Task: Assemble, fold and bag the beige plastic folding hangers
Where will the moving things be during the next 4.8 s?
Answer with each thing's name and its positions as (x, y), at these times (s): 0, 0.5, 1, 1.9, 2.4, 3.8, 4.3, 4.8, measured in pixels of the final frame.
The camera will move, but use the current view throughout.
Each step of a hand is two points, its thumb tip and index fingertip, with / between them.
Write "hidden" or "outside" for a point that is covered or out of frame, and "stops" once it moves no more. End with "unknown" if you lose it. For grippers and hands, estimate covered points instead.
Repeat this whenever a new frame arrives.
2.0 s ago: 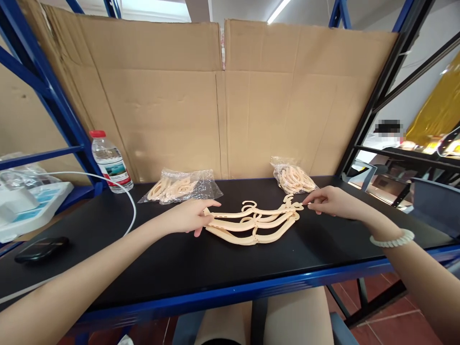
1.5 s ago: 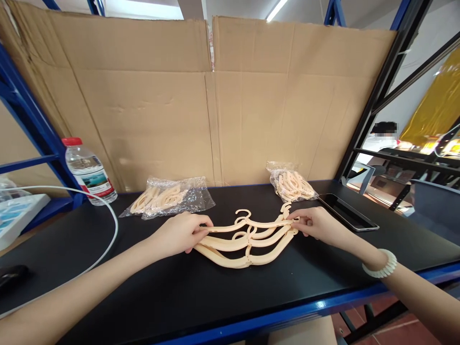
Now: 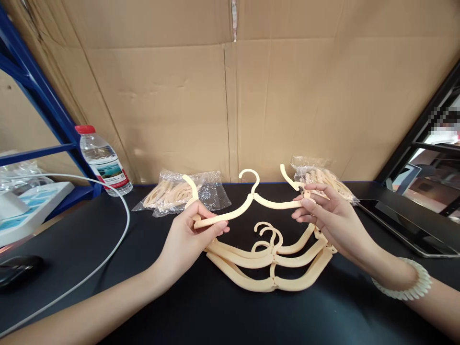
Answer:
beige plastic folding hanger: (252, 196) (253, 195) (267, 202) (287, 212) (279, 220) (261, 249) (263, 256) (258, 259)
left hand: (228, 222)/(212, 225) (226, 224)/(211, 227) (235, 233)/(222, 233) (239, 233)/(245, 212) (229, 216)/(229, 207) (247, 231)/(250, 228) (256, 243)/(258, 235) (252, 243)/(259, 220)
right hand: (304, 196)/(305, 191) (301, 198)/(296, 193) (295, 203)/(287, 197) (292, 206)/(287, 201) (292, 205)/(287, 209) (266, 245)/(267, 254) (259, 263)/(266, 275) (257, 270)/(254, 276)

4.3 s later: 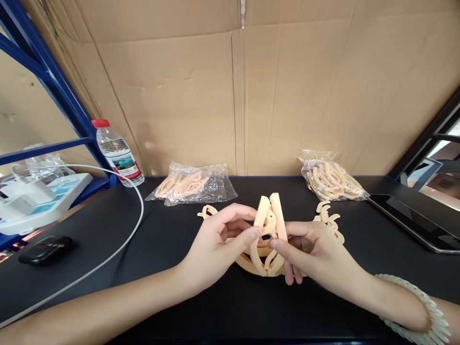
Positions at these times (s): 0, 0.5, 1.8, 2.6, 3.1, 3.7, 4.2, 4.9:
beige plastic folding hanger: (269, 240) (265, 242) (250, 247) (270, 181) (268, 184) (269, 184) stops
stack of beige plastic folding hangers: (275, 270) (275, 270) (275, 270) (275, 270) (275, 270) (275, 270) (275, 270) (280, 259)
left hand: (262, 229)/(264, 222) (258, 229)/(265, 208) (254, 238)/(273, 221) (210, 189)/(214, 184) (221, 201)/(226, 198) (223, 206)/(229, 203) (224, 216)/(231, 216) (236, 266)/(245, 235)
right hand: (265, 248)/(271, 259) (263, 253)/(260, 259) (264, 221)/(260, 217) (287, 175)/(286, 175) (276, 177)/(277, 178) (281, 176)/(283, 177) (309, 202)/(311, 207) (331, 274)/(301, 235)

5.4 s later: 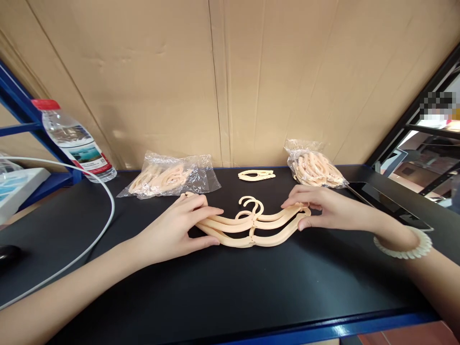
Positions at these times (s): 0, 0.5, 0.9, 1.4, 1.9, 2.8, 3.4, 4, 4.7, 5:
beige plastic folding hanger: (253, 224) (253, 224) (255, 223) (255, 221) (255, 214) (250, 222) (243, 242) (233, 226) (235, 232) (231, 234)
left hand: (216, 235)/(223, 214) (215, 230)/(226, 221) (221, 227)/(230, 223) (222, 226)/(228, 223) (217, 219)/(222, 215) (221, 216)/(222, 207) (244, 246)/(245, 254) (222, 212)/(226, 212) (234, 234)/(242, 219) (225, 230)/(212, 211)
right hand: (296, 226)/(282, 209) (315, 193)/(309, 190) (304, 207)/(295, 203) (300, 212)/(295, 211) (310, 204)/(306, 201) (294, 190)/(293, 168) (274, 218)/(271, 189) (277, 211)/(270, 197) (249, 210)/(243, 204) (240, 209)/(239, 220)

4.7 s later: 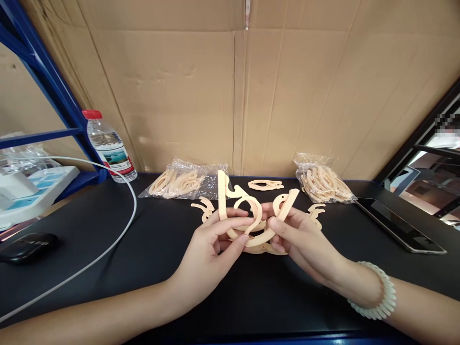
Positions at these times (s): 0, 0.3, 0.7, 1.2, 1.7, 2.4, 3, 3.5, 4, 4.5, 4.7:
beige plastic folding hanger: (253, 235) (250, 236) (256, 240) (254, 239) (253, 238) (286, 206) (297, 206) (331, 210) (315, 226) stops
left hand: (250, 237)/(258, 224) (243, 233)/(233, 214) (234, 209)/(242, 203) (238, 210)/(240, 212) (238, 210)/(237, 219) (212, 185)/(214, 194) (229, 204)/(229, 200) (216, 189)/(208, 170) (230, 247)/(245, 263) (228, 251)/(238, 271) (230, 251)/(237, 271)
right hand: (266, 216)/(258, 211) (257, 215)/(254, 226) (263, 219)/(258, 228) (263, 222)/(260, 230) (263, 220)/(260, 231) (305, 178)/(301, 196) (299, 185)/(299, 196) (274, 213)/(268, 207) (257, 249)/(249, 238) (256, 254)/(250, 242) (257, 252)/(252, 241)

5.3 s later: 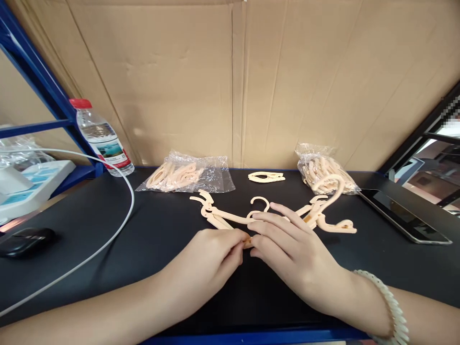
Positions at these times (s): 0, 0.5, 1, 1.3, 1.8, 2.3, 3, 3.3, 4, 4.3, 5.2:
beige plastic folding hanger: (317, 217) (322, 223) (342, 219) (344, 219) (340, 224) (333, 225) (331, 230) (331, 231) (332, 232) (341, 228) (321, 209)
left hand: (241, 243)/(239, 264) (246, 252)/(244, 275) (237, 226)/(236, 237) (232, 228)/(233, 215) (242, 240)/(246, 245) (241, 244)/(259, 247) (243, 257)/(251, 258) (238, 253)/(248, 255) (238, 252)/(242, 256) (235, 237)/(249, 229) (250, 224)/(250, 221)
right hand: (261, 244)/(255, 252) (262, 249)/(263, 264) (274, 228)/(275, 246) (275, 227)/(277, 245) (269, 241)/(268, 252) (268, 252)/(266, 265) (266, 256)/(264, 272) (266, 252)/(262, 265) (266, 247)/(261, 261) (270, 236)/(263, 243) (264, 235)/(265, 241)

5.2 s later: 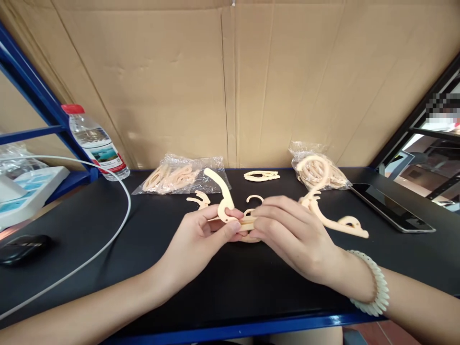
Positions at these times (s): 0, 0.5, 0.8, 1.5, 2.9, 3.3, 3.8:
beige plastic folding hanger: (309, 203) (270, 178) (273, 182) (268, 203) (252, 238) (251, 236) (250, 234)
left hand: (243, 221)/(244, 218) (218, 196)/(209, 185) (220, 201)/(221, 192) (221, 202)/(218, 191) (249, 232)/(249, 229) (247, 229)/(253, 224) (247, 231)/(253, 226)
right hand: (257, 230)/(259, 236) (301, 172)/(290, 176) (303, 175)/(295, 184) (296, 182)/(289, 193) (258, 234)/(246, 239) (259, 234)/(243, 236) (260, 235)/(248, 242)

